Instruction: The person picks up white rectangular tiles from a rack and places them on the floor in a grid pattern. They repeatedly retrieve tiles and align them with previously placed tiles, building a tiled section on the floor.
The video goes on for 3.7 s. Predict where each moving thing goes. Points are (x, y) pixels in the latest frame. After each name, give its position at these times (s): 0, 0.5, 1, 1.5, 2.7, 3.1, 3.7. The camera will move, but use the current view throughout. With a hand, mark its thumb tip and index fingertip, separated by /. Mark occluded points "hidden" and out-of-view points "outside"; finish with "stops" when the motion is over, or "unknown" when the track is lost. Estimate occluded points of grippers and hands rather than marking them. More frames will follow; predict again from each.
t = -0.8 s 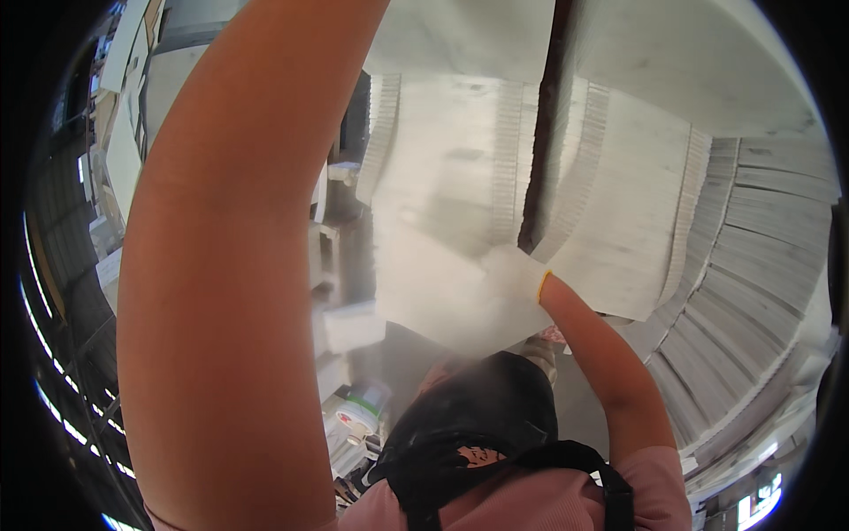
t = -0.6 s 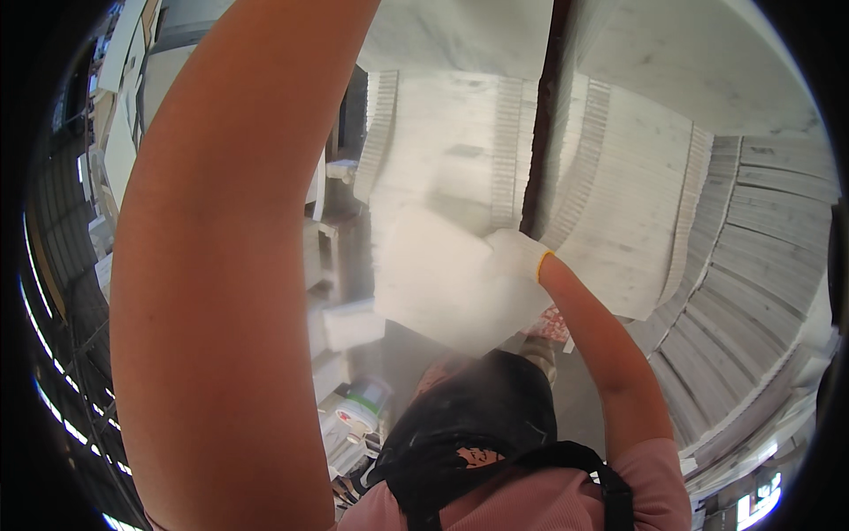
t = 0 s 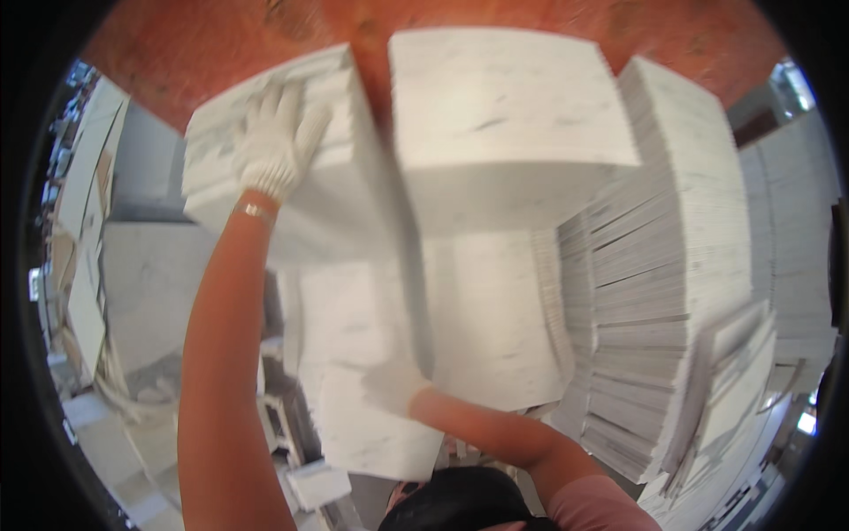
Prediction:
white marble tile: (507, 198) (507, 198) (511, 194) (515, 198) (386, 425) (381, 416) (372, 418)
right hand: (381, 383)/(383, 384) (575, 188)/(557, 146) (574, 204)/(563, 156) (576, 215)/(562, 181) (397, 433)/(395, 423) (390, 425)/(395, 412) (430, 341)/(420, 320)

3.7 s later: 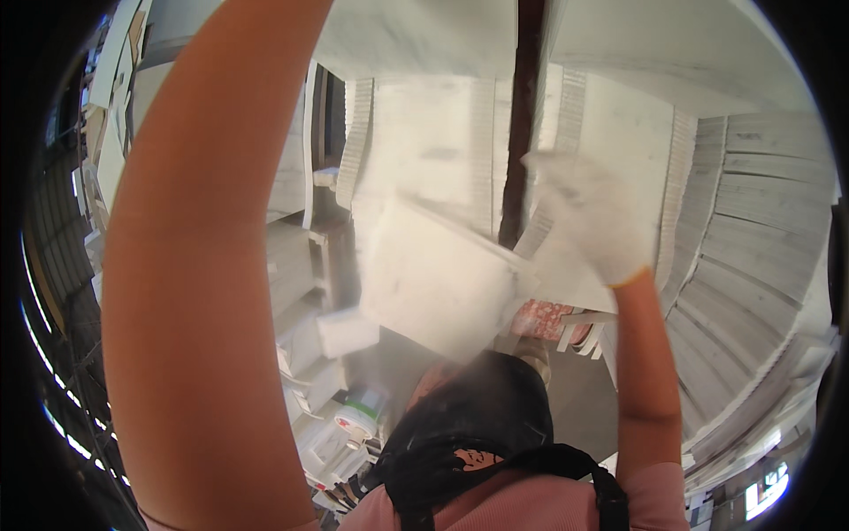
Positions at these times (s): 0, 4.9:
right hand: (545, 192)/(537, 160) (600, 381)/(616, 371)

